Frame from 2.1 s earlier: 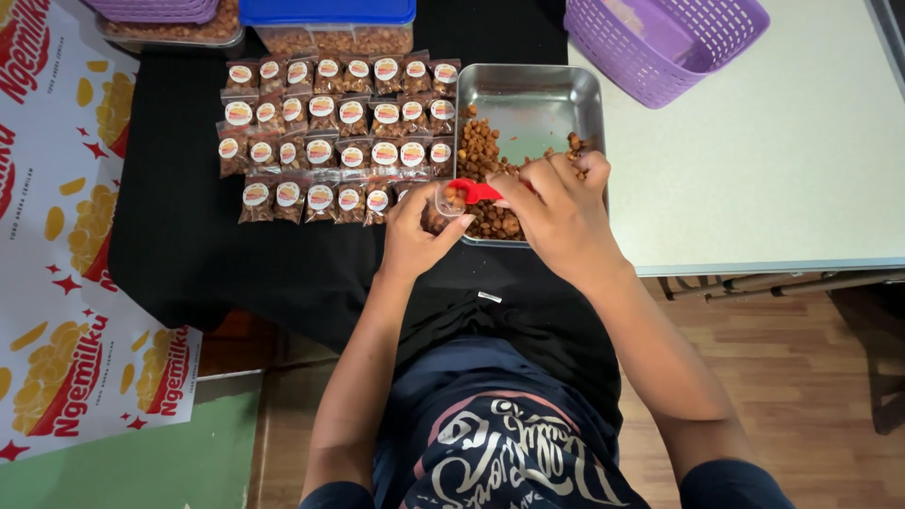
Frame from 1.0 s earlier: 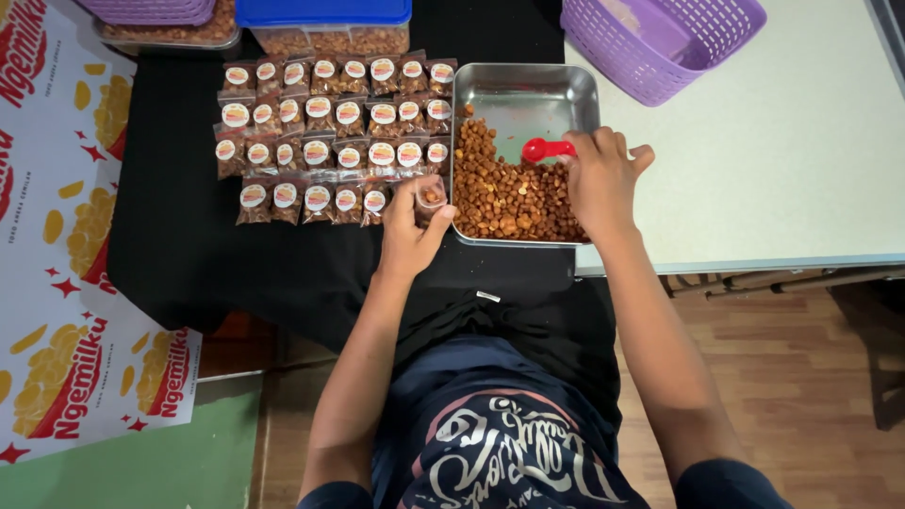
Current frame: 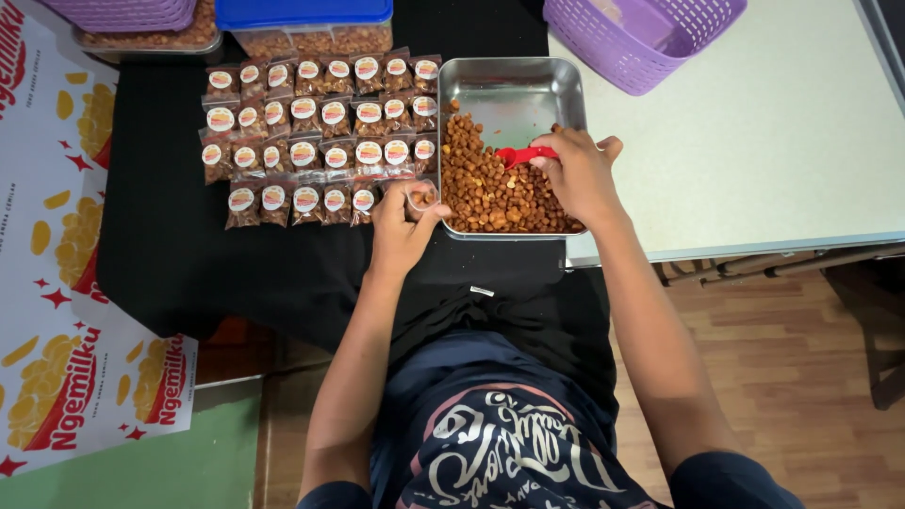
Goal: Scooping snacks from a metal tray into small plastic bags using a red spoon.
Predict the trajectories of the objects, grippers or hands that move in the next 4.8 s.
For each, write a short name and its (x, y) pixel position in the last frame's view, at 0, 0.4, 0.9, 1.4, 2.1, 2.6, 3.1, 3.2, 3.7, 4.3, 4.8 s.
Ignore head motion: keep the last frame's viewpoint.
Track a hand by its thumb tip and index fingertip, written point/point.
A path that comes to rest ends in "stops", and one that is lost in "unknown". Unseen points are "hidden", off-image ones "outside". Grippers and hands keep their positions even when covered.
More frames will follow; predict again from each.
red plastic spoon: (525, 156) (523, 158) (526, 155) (527, 153) (500, 165) (463, 184) (452, 195) (450, 197) (487, 163) (513, 162) (511, 165)
left hand: (448, 209)/(425, 194) (460, 223)/(423, 203) (446, 207)/(422, 195) (448, 212)/(433, 197) (453, 219)/(438, 197) (453, 218)/(434, 204) (451, 216)/(434, 202) (451, 216)/(434, 203) (455, 218)/(418, 194) (445, 205)/(410, 166) (444, 202)/(422, 177)
right hand: (535, 161)/(535, 151) (530, 164)/(531, 153) (532, 162)/(534, 149) (535, 159)/(538, 146) (515, 175)/(517, 158) (484, 193)/(486, 173) (470, 196)/(473, 192) (470, 197)/(466, 192) (508, 168)/(510, 157) (527, 171)/(530, 157) (525, 175)/(528, 160)

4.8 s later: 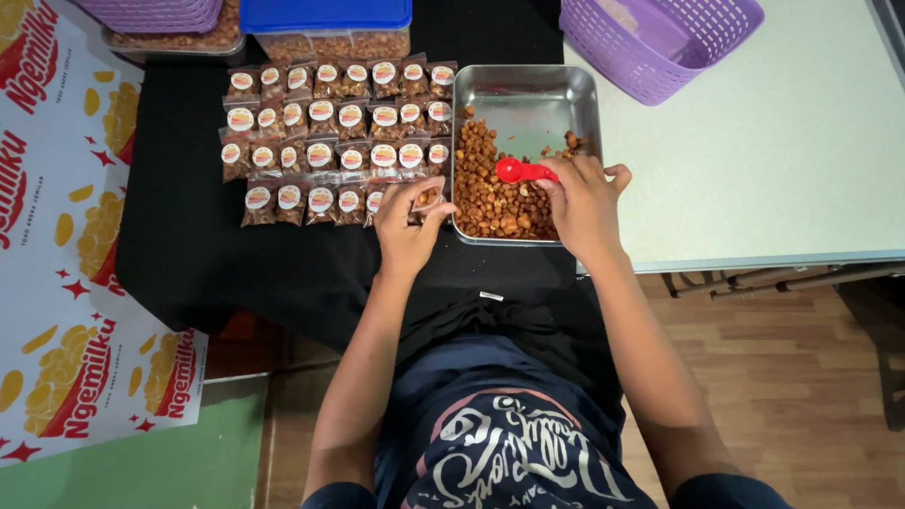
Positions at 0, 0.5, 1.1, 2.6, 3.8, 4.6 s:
red plastic spoon: (526, 171) (539, 164) (553, 166) (574, 180) stops
small labeled plastic bag: (426, 199) (427, 201) (423, 204) (441, 217) (496, 204) (498, 209)
left hand: (458, 206)/(436, 181) (447, 199)/(435, 181) (441, 203)/(438, 189) (468, 203)/(469, 194) (510, 204)/(509, 196) (502, 204)/(500, 207)
right hand: (539, 181)/(542, 167) (550, 173)/(556, 163) (576, 170)/(582, 169) (496, 205)/(499, 180) (511, 199)/(511, 197) (508, 205)/(512, 203)

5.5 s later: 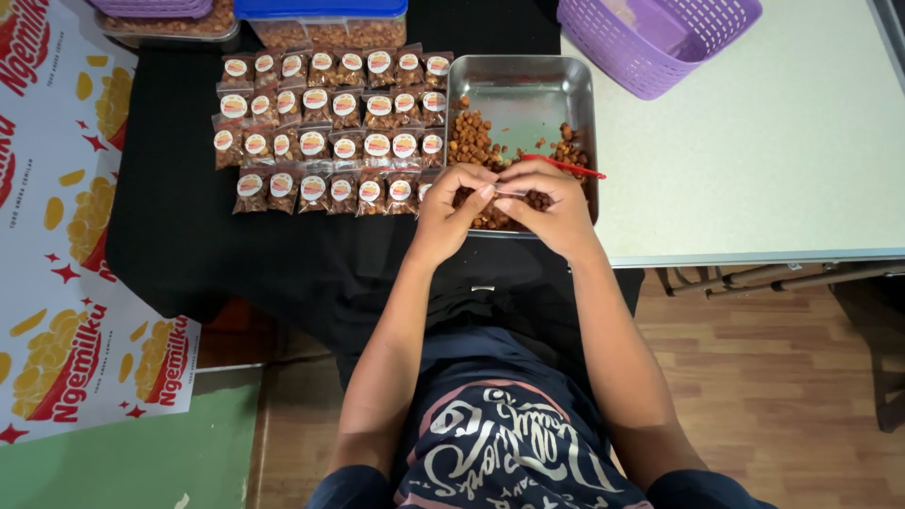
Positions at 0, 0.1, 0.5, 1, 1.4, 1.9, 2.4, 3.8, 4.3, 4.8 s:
small labeled plastic bag: (493, 198) (494, 198) (493, 201) (495, 203) (499, 196) (507, 198) (495, 200) (223, 191) (217, 199) (217, 201)
left hand: (493, 190)/(488, 192) (495, 192)/(488, 192) (515, 215)/(505, 180) (512, 217)/(503, 188) (513, 213)/(503, 181) (498, 205)/(505, 185) (503, 224)/(500, 184) (235, 183)/(213, 174) (218, 180)/(211, 174) (220, 182)/(211, 173)
right hand: (495, 203)/(498, 189) (497, 201)/(499, 193) (506, 196)/(506, 187) (507, 197)/(508, 190) (514, 186)/(516, 179) (517, 187)/(516, 184) (508, 192)/(508, 177) (503, 192)/(503, 181) stops

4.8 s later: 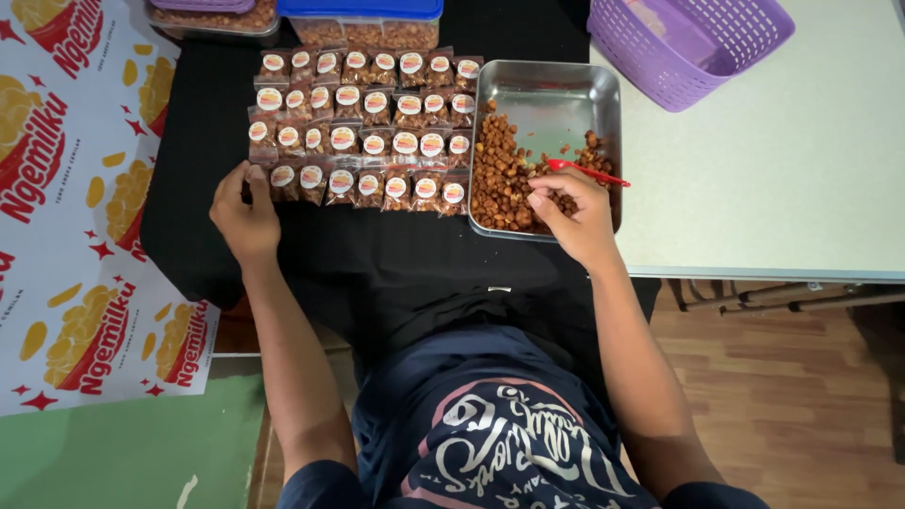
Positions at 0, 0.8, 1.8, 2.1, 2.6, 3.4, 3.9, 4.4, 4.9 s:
small labeled plastic bag: hidden hidden hidden hidden hidden hidden (703, 54) (599, 103) (518, 157)
left hand: (252, 170)/(244, 160) (369, 150)/(368, 140) (474, 161)/(475, 154) (476, 161)/(474, 149) (476, 159)/(475, 149) (477, 176)/(476, 162) (475, 168)/(476, 162) (484, 157)/(484, 137) (502, 171)/(506, 166)
right hand: (529, 194)/(529, 184) (522, 196)/(524, 186) (706, 55)/(720, 28) (712, 41)/(714, 56) (696, 45)/(705, 60) (689, 66)/(691, 77) (724, 41)/(711, 51) (629, 96)/(616, 91) (525, 166)/(544, 164)

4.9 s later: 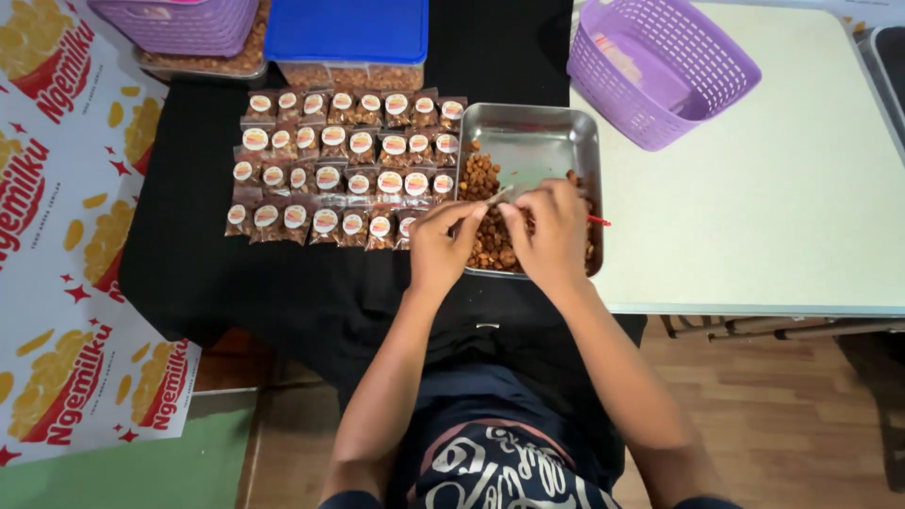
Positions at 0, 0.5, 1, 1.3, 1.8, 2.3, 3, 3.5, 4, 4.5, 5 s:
small labeled plastic bag: (496, 198) (486, 193) (496, 201) (494, 209) (492, 214) (498, 212) (503, 231) (491, 252) (484, 259) (480, 266) (479, 267)
left hand: (481, 211)/(485, 207) (487, 218)/(489, 218) (495, 221)/(496, 219) (489, 222)/(490, 228) (484, 221)/(486, 227) (491, 224)/(494, 227) (501, 247)/(502, 221) (503, 284)/(506, 232) (496, 279)/(503, 234) (494, 271)/(502, 238) (494, 281)/(498, 241)
right hand: (504, 206)/(522, 204) (492, 214)/(496, 220) (507, 216)/(502, 219) (505, 223)/(504, 232) (505, 225)/(508, 235) (496, 222)/(503, 233) (515, 230)/(509, 246) (508, 249)/(511, 267) (489, 253)/(498, 263) (483, 261)/(495, 262) (489, 257)/(492, 258)

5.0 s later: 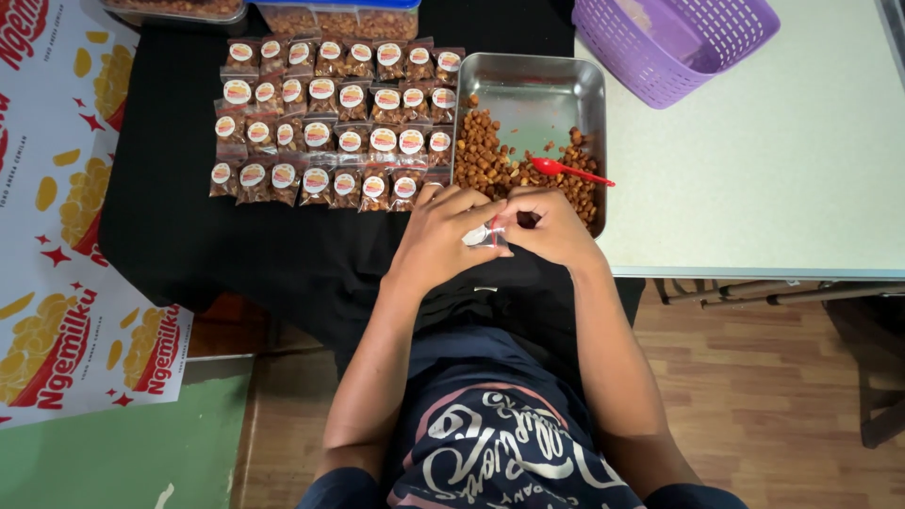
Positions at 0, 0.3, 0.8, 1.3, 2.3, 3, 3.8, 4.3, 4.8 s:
red plastic spoon: (571, 171) (571, 171) (571, 171) (571, 171) (571, 171) (576, 162) (527, 81) (502, 112) (526, 146)
small labeled plastic bag: (484, 236) (483, 236) (484, 235) (471, 227) (433, 210) (439, 208) (448, 212) stops
left hand: (500, 251)/(505, 208) (502, 256)/(504, 210) (508, 254)/(509, 210) (502, 254)/(492, 212) (430, 209)/(453, 185) (451, 213)/(461, 189) (476, 232)/(459, 189) (476, 232)/(461, 190) (477, 241)/(464, 190)
right hand: (495, 226)/(497, 227) (490, 224)/(500, 231) (489, 229)/(504, 230) (486, 227)/(497, 224) (597, 173)/(618, 182) (609, 167)/(617, 160) (549, 70)/(549, 81) (530, 104)/(517, 110) (559, 141)/(547, 142)

